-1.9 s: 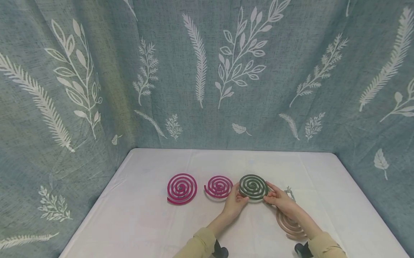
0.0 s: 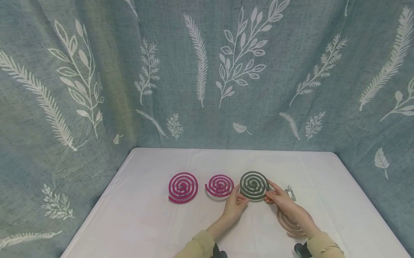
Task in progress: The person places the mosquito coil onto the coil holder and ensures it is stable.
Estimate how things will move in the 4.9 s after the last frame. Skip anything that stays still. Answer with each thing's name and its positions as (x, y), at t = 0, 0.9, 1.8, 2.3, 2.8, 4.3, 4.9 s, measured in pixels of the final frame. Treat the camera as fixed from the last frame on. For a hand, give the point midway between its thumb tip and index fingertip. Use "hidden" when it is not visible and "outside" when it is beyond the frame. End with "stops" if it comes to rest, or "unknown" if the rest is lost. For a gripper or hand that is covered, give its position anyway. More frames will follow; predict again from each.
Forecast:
tan mosquito coil: (294, 221) (294, 221) (294, 221) (294, 221) (294, 221) (284, 212) (285, 202)
left hand: (235, 190) (235, 191) (240, 193) (255, 205) (262, 219) (262, 206) (263, 200)
right hand: (257, 185) (260, 185) (262, 191) (277, 199) (297, 208) unknown

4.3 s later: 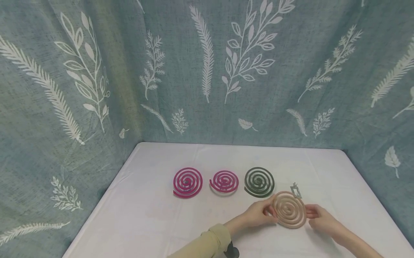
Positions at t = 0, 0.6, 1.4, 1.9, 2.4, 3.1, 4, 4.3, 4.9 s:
tan mosquito coil: (289, 210) (290, 200) (296, 188) stops
left hand: (267, 204) (267, 197) (271, 187) (273, 186) stops

